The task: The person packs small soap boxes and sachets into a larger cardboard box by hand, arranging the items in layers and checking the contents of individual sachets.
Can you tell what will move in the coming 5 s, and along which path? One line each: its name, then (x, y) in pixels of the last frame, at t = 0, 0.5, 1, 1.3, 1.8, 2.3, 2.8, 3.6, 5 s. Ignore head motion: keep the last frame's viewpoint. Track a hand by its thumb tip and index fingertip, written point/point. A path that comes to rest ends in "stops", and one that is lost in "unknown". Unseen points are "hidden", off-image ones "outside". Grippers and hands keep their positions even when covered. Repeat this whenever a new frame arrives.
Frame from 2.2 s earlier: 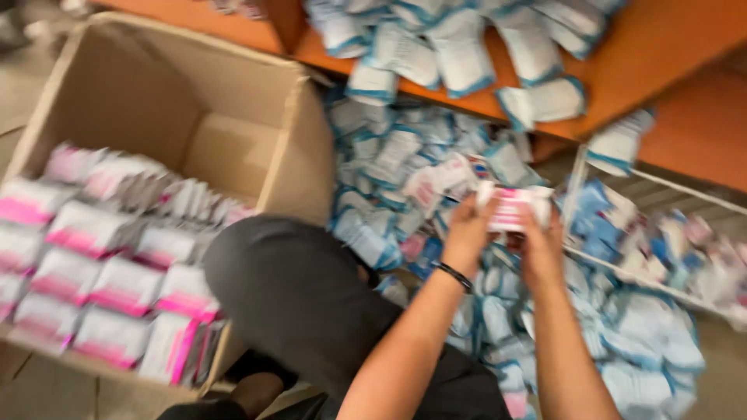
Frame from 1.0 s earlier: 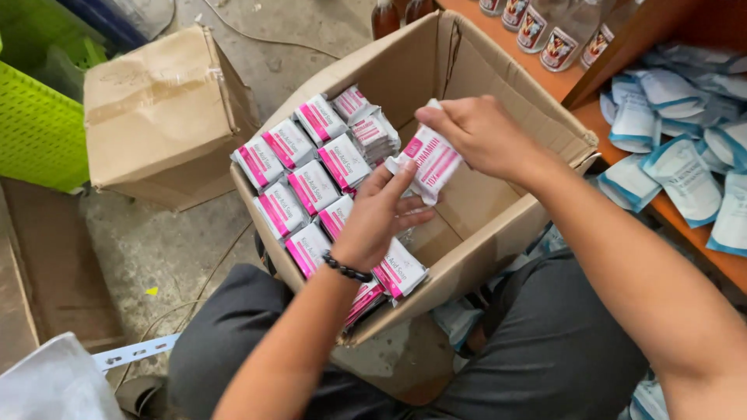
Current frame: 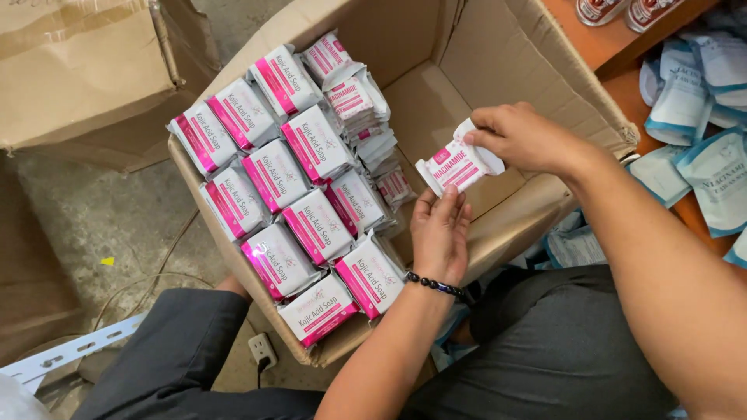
pink and white niacinamide sachet: (459, 165) (460, 171) (461, 174) (461, 174) (457, 178) (457, 178) (466, 173) (461, 172) (470, 178)
left hand: (448, 189)/(442, 186) (434, 193)/(433, 196) (435, 194)/(439, 197) (432, 194)/(437, 187) (431, 199)/(436, 200) (413, 186)/(430, 191) (453, 201)/(449, 196) (448, 201)/(443, 194) (472, 202)/(455, 194)
right hand: (467, 138)/(481, 142) (468, 139)/(486, 137) (464, 143)/(480, 141) (462, 147)/(480, 147) (445, 143)/(461, 148) (454, 136)/(455, 142) (470, 148)/(469, 143) stops

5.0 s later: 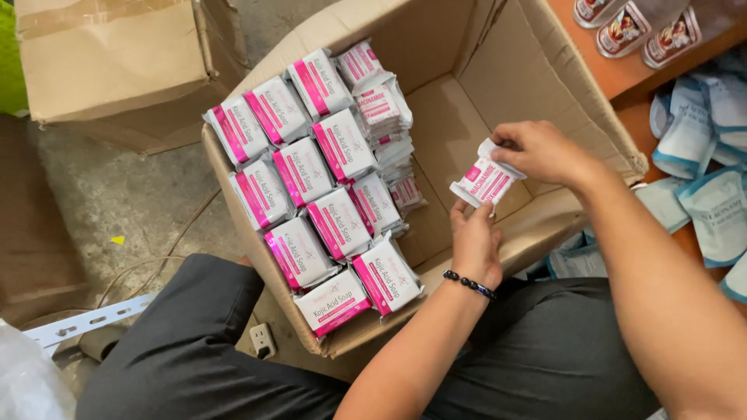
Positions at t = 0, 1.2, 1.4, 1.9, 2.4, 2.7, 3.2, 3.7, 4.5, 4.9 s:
pink and white niacinamide sachet: (487, 181) (406, 203) (409, 206) (405, 201) (403, 200) (408, 205) (398, 202) (421, 200) stops
left hand: (487, 204)/(470, 196) (424, 207)/(420, 205) (426, 218)/(417, 219) (417, 206)/(415, 203) (414, 207)/(414, 204) (410, 214)/(415, 205) (398, 210)/(404, 199) (430, 202)/(435, 199) (599, 301)/(577, 249) outside
right hand: (493, 156)/(495, 144) (423, 190)/(407, 187) (425, 193)/(411, 185) (420, 199)/(411, 194) (421, 204)/(410, 199) (423, 208)/(411, 200) (412, 206)/(403, 194) (439, 176)/(425, 168) outside outside

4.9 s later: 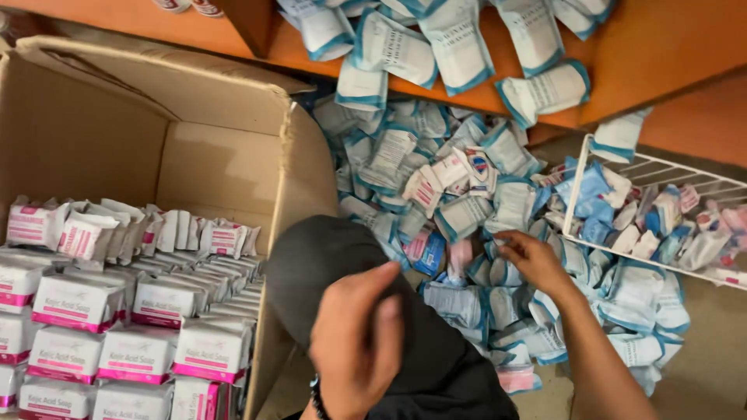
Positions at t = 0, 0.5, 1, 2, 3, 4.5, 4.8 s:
pink and white niacinamide sachet: (423, 189) (423, 189) (423, 189) (439, 193) (460, 176) (260, 352) (173, 322)
left hand: (372, 295)/(368, 266) (451, 230)/(443, 216) (433, 217)/(420, 218) (430, 189)/(425, 185) (436, 211)/(435, 209) (238, 389)/(210, 327) (168, 355)/(155, 323)
right hand: (500, 251)/(496, 238) (476, 260)/(479, 264) (431, 257)/(433, 228) (449, 216)/(450, 213) (478, 197)/(483, 185) (260, 322)/(213, 290) (128, 336)/(164, 297)

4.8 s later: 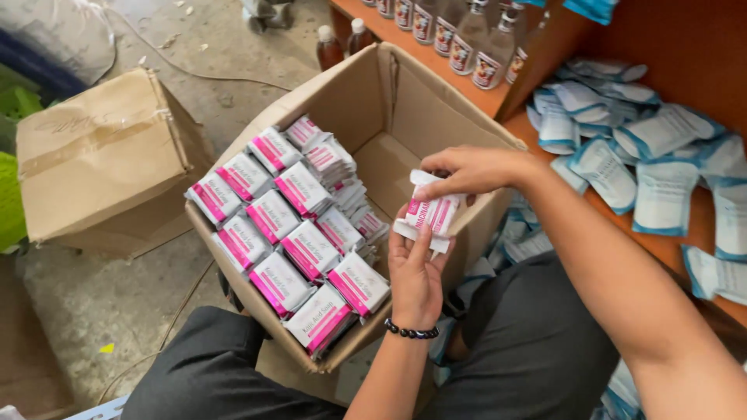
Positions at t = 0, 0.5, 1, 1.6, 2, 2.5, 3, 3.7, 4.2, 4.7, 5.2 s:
pink and white niacinamide sachet: (430, 212) (420, 199) (408, 189) (402, 194) (401, 196) (401, 201) (381, 214) (364, 235) (362, 230) stops
left hand: (419, 228)/(413, 207) (400, 221)/(409, 208) (410, 208)/(407, 201) (406, 208)/(403, 204) (406, 210)/(403, 206) (408, 214)/(404, 216) (396, 214)/(398, 212) (378, 230)/(379, 228) (376, 231)/(368, 230) (381, 223)/(379, 222) (382, 225)/(382, 224)
right hand: (420, 197)/(430, 196) (406, 171)/(411, 180) (404, 169)/(406, 172) (415, 187)/(404, 177) (415, 188)/(407, 181) (412, 190)/(408, 181) (389, 205)/(381, 198) (375, 224)/(361, 218) (377, 220)/(356, 213) stops

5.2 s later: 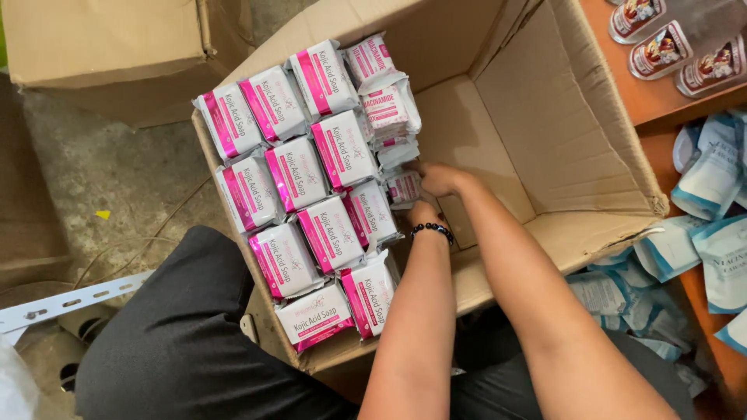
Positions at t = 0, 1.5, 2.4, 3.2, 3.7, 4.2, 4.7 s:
pink and white niacinamide sachet: (404, 188) (436, 199) stops
pink and white niacinamide sachet: hidden hidden (624, 367) outside outside (619, 304) (519, 214)
left hand: (425, 188)/(425, 187) outside (566, 351)/(564, 348) outside outside (606, 297)/(627, 292) (471, 205)/(489, 196)
right hand: (425, 185)/(403, 166) outside (655, 386)/(660, 374) outside outside outside/(634, 219) (604, 193)/(535, 184)

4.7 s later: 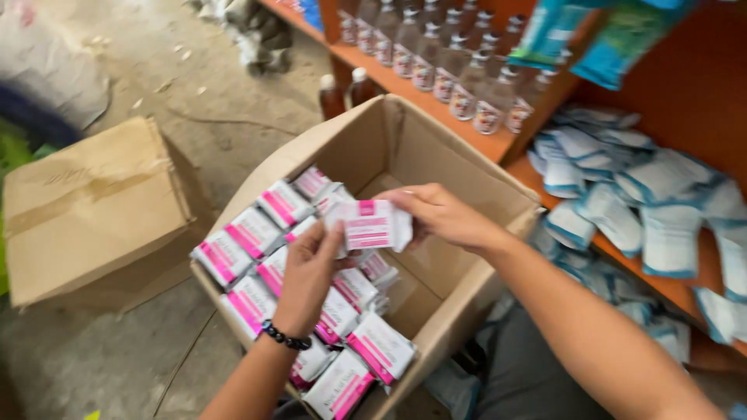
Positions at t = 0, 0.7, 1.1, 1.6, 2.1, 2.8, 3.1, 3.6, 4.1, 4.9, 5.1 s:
pink and white niacinamide sachet: (369, 225) (403, 264) (406, 266) (401, 247) (399, 231) (390, 242) (386, 249) (381, 253) (382, 266) (372, 231) (370, 231)
left hand: (337, 227)/(353, 223) (390, 250)/(383, 247) (387, 247)/(381, 248) (397, 268)/(385, 253) (400, 254)/(368, 242) (355, 218)/(347, 234) (358, 221)/(346, 233) (355, 217)/(362, 242) (377, 235)/(366, 245) (365, 237)/(361, 233) (363, 238)/(359, 230)
right hand: (396, 198)/(374, 209) (408, 241)/(408, 246) (412, 238)/(413, 242) (416, 244)/(402, 223) (405, 215)/(397, 228) (403, 244)/(395, 237) (406, 257)/(393, 247) (402, 263)/(385, 253) (395, 282)/(378, 258) (387, 229)/(380, 222) (384, 229)/(376, 220)

